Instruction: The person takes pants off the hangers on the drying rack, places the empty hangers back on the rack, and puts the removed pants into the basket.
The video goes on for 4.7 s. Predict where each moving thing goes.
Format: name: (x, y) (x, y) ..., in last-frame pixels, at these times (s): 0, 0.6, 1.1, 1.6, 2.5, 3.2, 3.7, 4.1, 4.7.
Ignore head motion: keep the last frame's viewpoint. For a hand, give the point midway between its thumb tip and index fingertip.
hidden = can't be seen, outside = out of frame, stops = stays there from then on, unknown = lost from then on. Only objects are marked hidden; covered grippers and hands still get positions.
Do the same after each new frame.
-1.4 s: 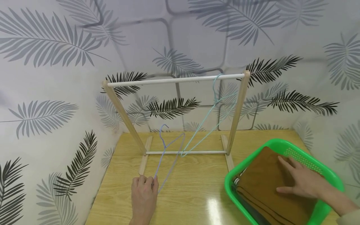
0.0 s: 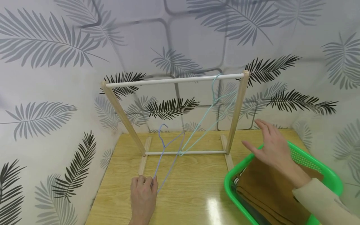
purple wire hanger: (169, 157) (169, 157) (170, 157) (171, 157) (167, 150) (166, 133) (168, 121) (172, 114) (177, 114)
left hand: (157, 178) (158, 177) (158, 177) (158, 177) (155, 171) (151, 157) (151, 146) (155, 137) (160, 134)
right hand: (244, 130) (239, 120) (233, 117) stops

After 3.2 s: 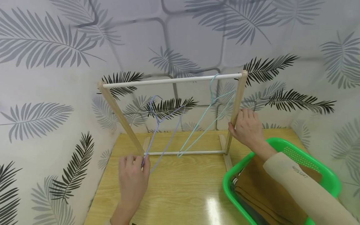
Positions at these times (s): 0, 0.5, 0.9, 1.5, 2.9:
purple wire hanger: (164, 133) (166, 122) (171, 114) (175, 114) (185, 115)
left hand: (149, 158) (149, 147) (153, 138) (158, 134) (169, 136)

